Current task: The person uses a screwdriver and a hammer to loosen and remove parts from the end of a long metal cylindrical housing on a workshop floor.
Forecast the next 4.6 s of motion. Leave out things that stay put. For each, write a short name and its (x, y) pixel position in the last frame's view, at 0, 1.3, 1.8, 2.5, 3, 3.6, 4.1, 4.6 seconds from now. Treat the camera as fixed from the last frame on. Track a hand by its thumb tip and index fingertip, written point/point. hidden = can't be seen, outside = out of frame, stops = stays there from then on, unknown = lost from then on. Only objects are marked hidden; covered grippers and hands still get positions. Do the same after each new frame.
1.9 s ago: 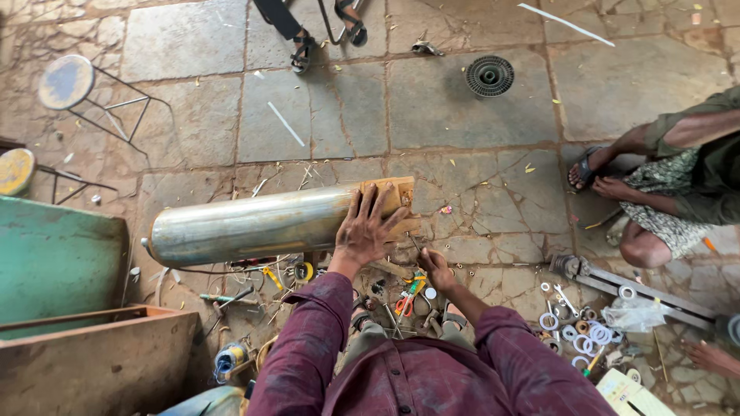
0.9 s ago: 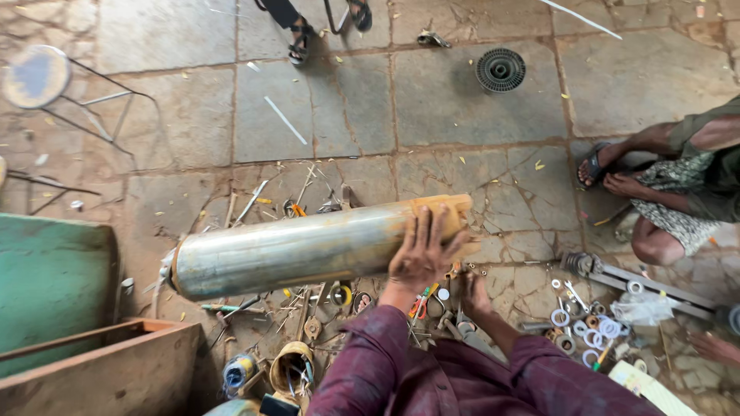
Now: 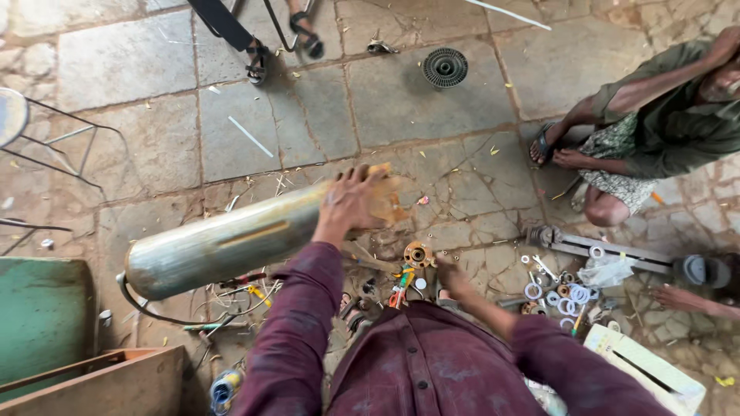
long rusty metal cylindrical housing: (264, 233) (281, 223) (271, 232) (270, 252) (280, 241) (284, 233) (274, 233) (271, 233)
slim steel hand tool (wrench or screwdriver): (432, 260) (387, 235) (403, 252) (374, 280) (371, 223) (392, 186) (412, 242) (411, 226)
left hand: (381, 228)/(383, 169) (385, 233)/(397, 187) (393, 227)/(384, 172) (389, 282)/(387, 277) (378, 255)/(393, 238) (393, 277)/(406, 273) (372, 197)/(364, 187) (391, 235)/(399, 182)
right hand: (436, 257)/(434, 262) (387, 236)/(381, 247) (407, 274)/(409, 281) (401, 234)/(409, 196) (408, 265)/(405, 223) (402, 209)/(404, 221) (426, 256)/(424, 271) (423, 250)/(423, 259)

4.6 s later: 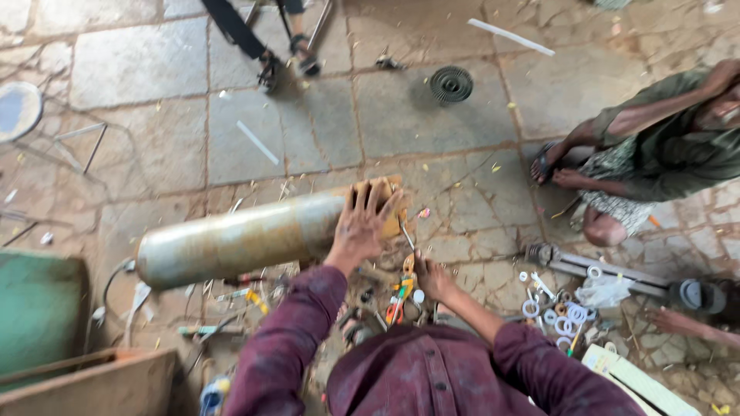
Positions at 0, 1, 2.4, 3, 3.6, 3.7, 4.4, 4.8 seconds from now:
long rusty metal cylindrical housing: (271, 235) (255, 231) (261, 218) (264, 237) (290, 235) (288, 234) (295, 243) (281, 242)
slim steel hand tool (wrench or screwdriver): (409, 240) (419, 245) (429, 237) (414, 253) (385, 237) (382, 233) (392, 255) (405, 268)
left hand: (389, 245)/(400, 192) (384, 227)/(389, 183) (390, 230)/(398, 187) (370, 239)/(375, 183) (376, 236)/(383, 177) (374, 240)/(382, 181) (387, 248)/(379, 192) (383, 250)/(387, 199)
right hand: (420, 264)/(420, 274) (433, 259)/(432, 288) (442, 255)/(451, 283) (426, 268)/(418, 280) (395, 239)/(390, 256) (394, 237)/(387, 248) (401, 259)/(394, 264) (413, 278)/(412, 291)

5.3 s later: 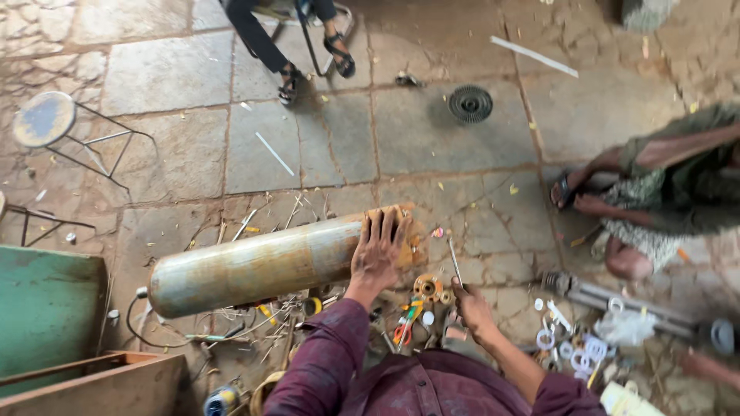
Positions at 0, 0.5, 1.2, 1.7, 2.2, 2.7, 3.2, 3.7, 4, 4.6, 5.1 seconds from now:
long rusty metal cylindrical housing: (283, 261) (301, 272) (284, 257) (296, 253) (303, 255) (293, 256) (291, 251) (280, 259) (288, 255) (305, 254) (304, 261)
slim steel hand tool (wrench or screwdriver): (456, 263) (386, 306) (440, 263) (476, 234) (431, 270) (440, 275) (454, 280) (447, 296) (410, 276) (392, 257) (416, 276)
left hand: (396, 265)/(406, 213) (416, 317)/(412, 309) (382, 280)/(396, 262) (373, 293)/(376, 286) (419, 240)/(395, 207) (422, 265)/(429, 222) (422, 258)/(430, 219) (412, 264)/(412, 219) (414, 277)/(409, 233) (415, 266)/(403, 236) (423, 273)/(413, 236)
right hand: (454, 280)/(456, 298) (429, 283)/(421, 230) (414, 271)/(412, 246) (473, 237)/(463, 251) (435, 281)/(434, 284) (447, 301)/(446, 279) (461, 299)/(470, 319) (453, 297)/(451, 318) (419, 276)/(417, 290) (396, 273)/(396, 287) (419, 289)/(415, 289)

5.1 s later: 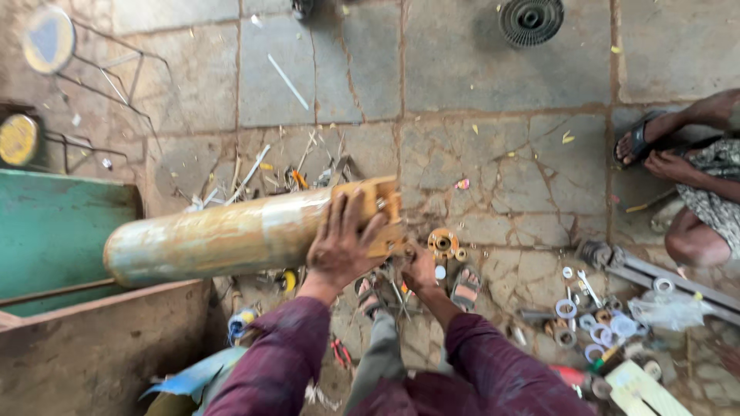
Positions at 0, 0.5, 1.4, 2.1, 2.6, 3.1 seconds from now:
long rusty metal cylindrical housing: (254, 235) (249, 218) (247, 239) (266, 245) (282, 243) (312, 225)
slim steel hand tool (wrench or screwdriver): (409, 240) (425, 246) (411, 238) (420, 252) (436, 254) hidden
left hand: (392, 256)/(383, 214) (392, 256)/(393, 202) (365, 261)/(395, 206) (381, 239)/(401, 212) (396, 228)/(421, 200) (403, 249)/(381, 221)
right hand: (409, 256)/(407, 254) (431, 268)/(434, 279) (417, 241)/(416, 255) (420, 262)/(414, 252) (441, 265)/(438, 258) (502, 214)/(513, 206)

